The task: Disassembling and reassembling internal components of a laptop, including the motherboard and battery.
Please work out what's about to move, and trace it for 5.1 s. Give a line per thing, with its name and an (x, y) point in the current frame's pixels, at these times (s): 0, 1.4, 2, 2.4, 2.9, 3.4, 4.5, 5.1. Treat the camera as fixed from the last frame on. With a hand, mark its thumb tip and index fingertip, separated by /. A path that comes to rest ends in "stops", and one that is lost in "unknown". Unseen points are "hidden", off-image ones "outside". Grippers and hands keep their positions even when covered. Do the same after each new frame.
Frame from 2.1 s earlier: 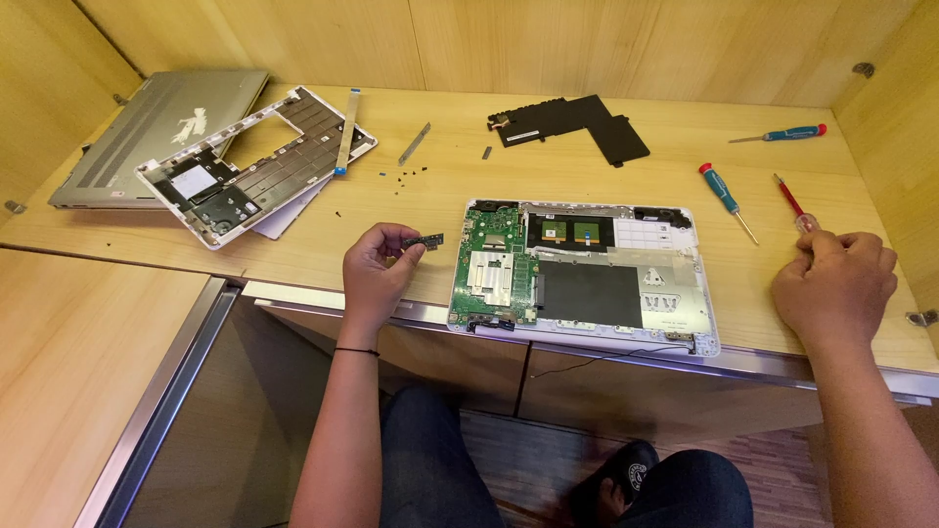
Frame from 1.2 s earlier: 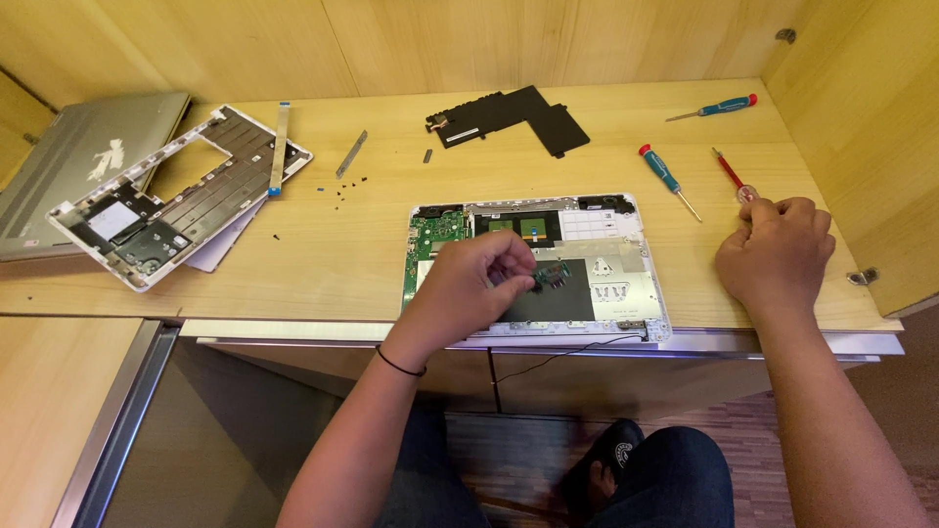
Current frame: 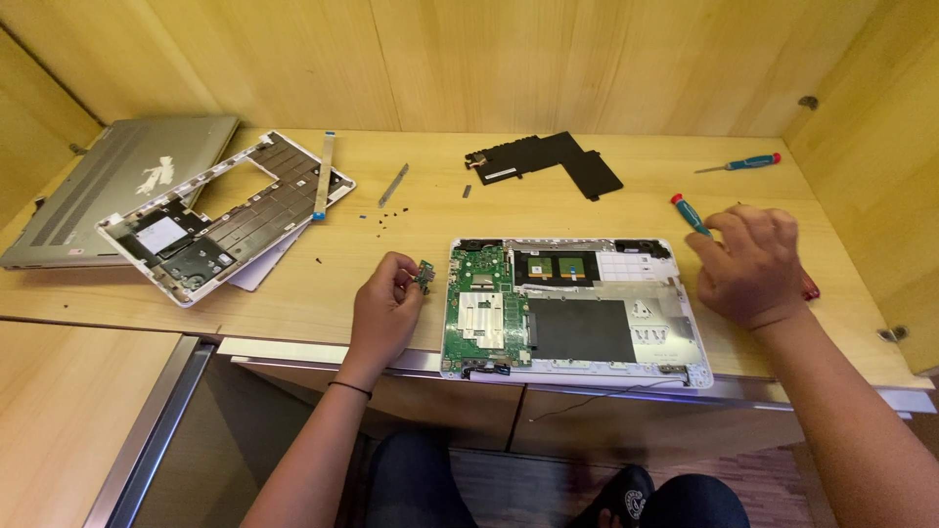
small green circuit board: (424, 276) (436, 268) (439, 269) (444, 272) hidden hidden hidden hidden
black L-shaped laptop battery: (550, 155) (559, 169) (567, 142) (639, 243) (609, 274) (603, 276) (611, 284) (604, 272)
left hand: (413, 287)/(417, 280) (428, 271)/(436, 268) stops
right hand: (720, 257)/(695, 245) (564, 189)/(598, 143) (580, 162)/(590, 116) (662, 273)/(675, 218) (628, 299)/(638, 255) (627, 302)/(634, 266) (577, 301)/(540, 255) (576, 298)/(538, 262)

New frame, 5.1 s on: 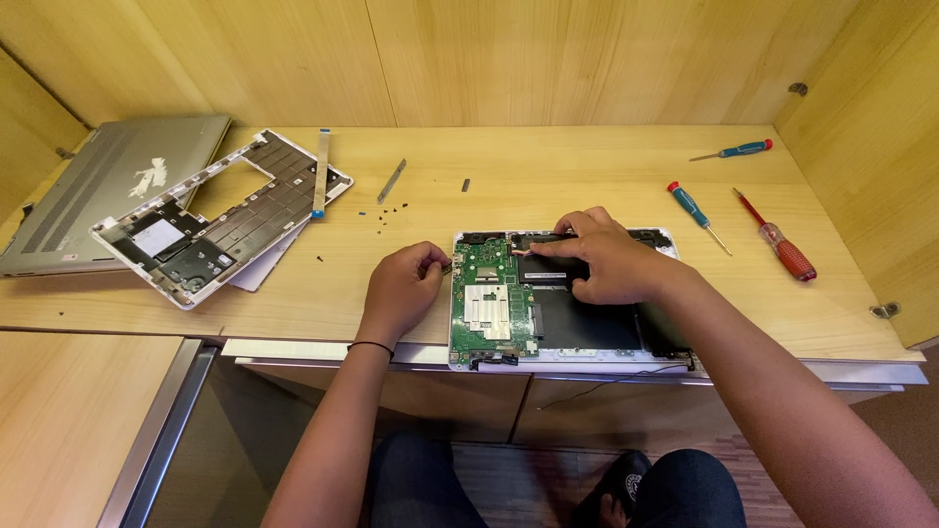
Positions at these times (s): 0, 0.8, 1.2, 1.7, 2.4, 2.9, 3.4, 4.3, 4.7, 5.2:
black L-shaped laptop battery: (607, 264) (618, 264) (621, 263) (614, 261) (622, 261) (636, 267) (631, 258) (643, 267) (634, 267) (632, 266)
left hand: (434, 269)/(446, 267) (532, 280)/(542, 248) (546, 289)/(561, 249) (534, 287)/(550, 253) (541, 289)/(548, 254) (556, 294)/(563, 258) (552, 287)/(554, 258) (560, 290)/(567, 255) (550, 290)/(561, 258) (551, 293)/(560, 264)
right hand: (579, 291)/(541, 256) (697, 293)/(690, 278) (685, 302)/(676, 275) (684, 301)/(675, 277) (691, 312)/(680, 279) (695, 301)/(688, 275) (688, 297)/(683, 272) (707, 292)/(703, 292) (694, 296)/(694, 292) (695, 294)/(688, 285)

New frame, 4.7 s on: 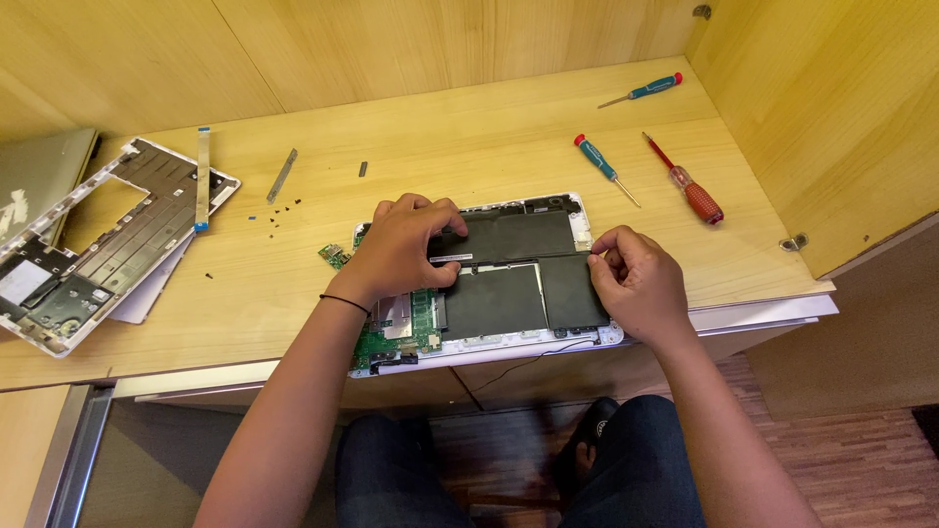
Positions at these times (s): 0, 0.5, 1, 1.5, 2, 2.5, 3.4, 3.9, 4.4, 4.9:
left hand: (451, 274)/(457, 239) (451, 278)/(456, 246) (451, 273)/(457, 243) (454, 271)/(461, 242) (453, 269)/(457, 238) (426, 252)/(431, 232) (374, 262)/(385, 239) (330, 255)/(341, 236) (337, 258)/(341, 244) (340, 263)/(339, 245)
right hand: (597, 260)/(596, 255) (597, 257)/(590, 249) (591, 265)/(586, 252) (584, 269)/(581, 246) (584, 271)/(578, 248) (581, 270)/(570, 247) (454, 256)/(441, 236) (424, 242)/(426, 237) (489, 193)/(483, 182) (645, 229)/(636, 224)

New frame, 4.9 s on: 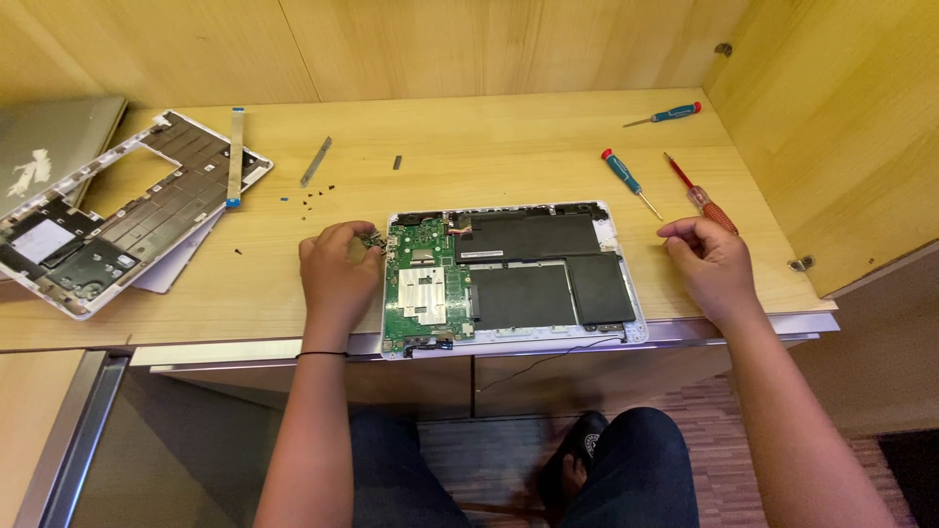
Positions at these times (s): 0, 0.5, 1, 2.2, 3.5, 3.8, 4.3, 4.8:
small green circuit board: (374, 242) (340, 239) (397, 396) (479, 421) (484, 440) (486, 445) (490, 447) (495, 449)
left hand: (374, 251)/(374, 233) (351, 255)/(319, 226) (413, 410)/(367, 412) (480, 439)/(460, 410) (488, 464)/(485, 449) (491, 468)/(487, 452) (494, 470)/(472, 441) (498, 472)/(481, 445)

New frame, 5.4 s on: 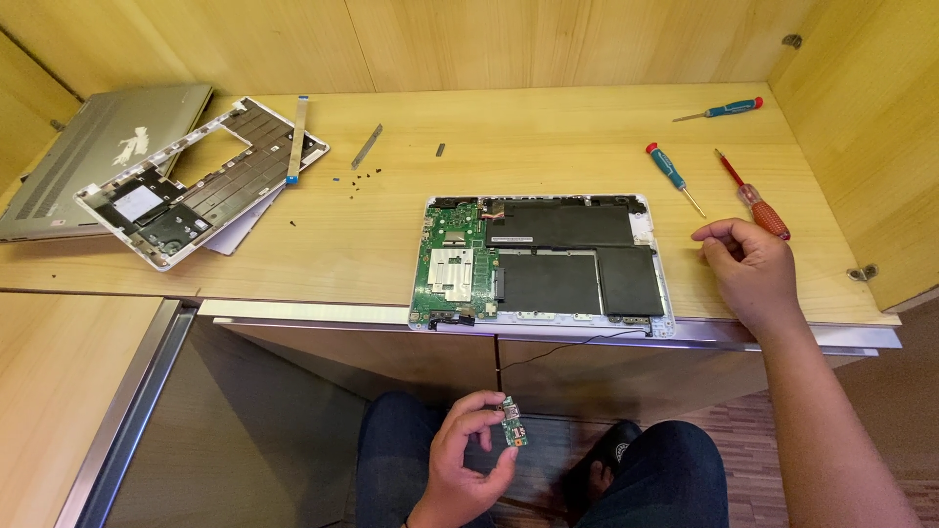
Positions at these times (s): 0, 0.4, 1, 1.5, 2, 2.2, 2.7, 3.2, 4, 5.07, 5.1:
small green circuit board: (512, 422) (553, 402) (652, 226) (658, 221) (660, 221) (660, 228) (660, 227) (535, 237) (355, 251) (342, 246) (342, 246)
left hand: (514, 447)/(499, 420) (551, 426)/(545, 401) (643, 240)/(650, 222) (635, 240)/(640, 232) (640, 239)/(647, 221) (641, 228)/(647, 221) (647, 223)/(648, 217) (651, 220)/(646, 217) (353, 240)/(350, 245) (339, 176)/(350, 182) (337, 173)/(350, 178)
right hand: (708, 241)/(695, 238) (707, 243)/(694, 238) (710, 238)/(696, 235) (715, 237)/(699, 233) (715, 237)/(701, 235) (713, 237)/(699, 234) (715, 236)/(699, 234) (711, 239)/(695, 235) (743, 221)/(737, 197) (744, 222)/(732, 204) (744, 223)/(732, 205)

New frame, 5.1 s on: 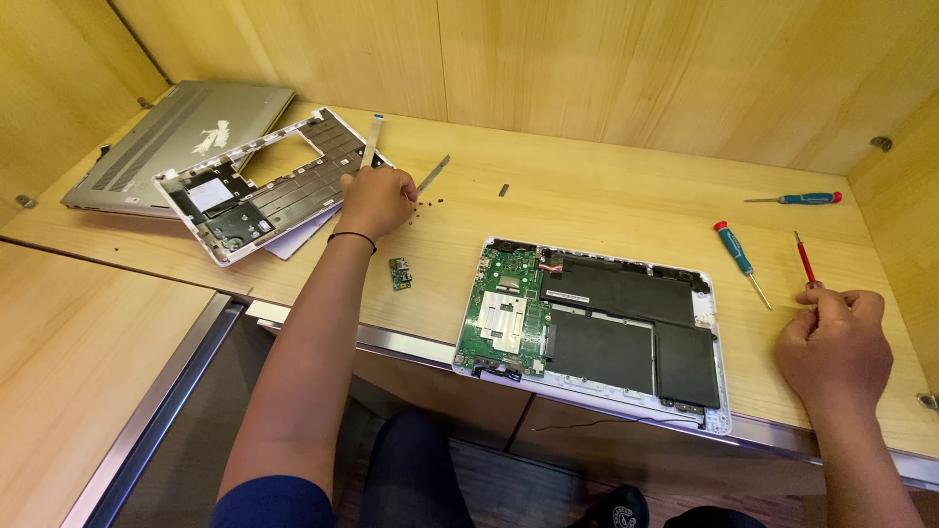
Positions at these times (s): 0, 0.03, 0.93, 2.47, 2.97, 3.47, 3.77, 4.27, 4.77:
large red screwdriver: (814, 285) (815, 287) (813, 292) hidden outside outside outside outside outside
tiny black screw: hidden hidden hidden (572, 521) outside outside outside (604, 524) (604, 524)
left hand: (404, 200)/(414, 207) (403, 197)/(414, 203) (421, 237)/(423, 236) outside/(560, 516) (571, 527)/(557, 506) outside/(579, 520) outside/(582, 516) (602, 516)/(596, 509) (602, 518)/(596, 507)
right hand: (815, 322)/(803, 301) (815, 323)/(803, 302) (813, 321)/(825, 289) unknown

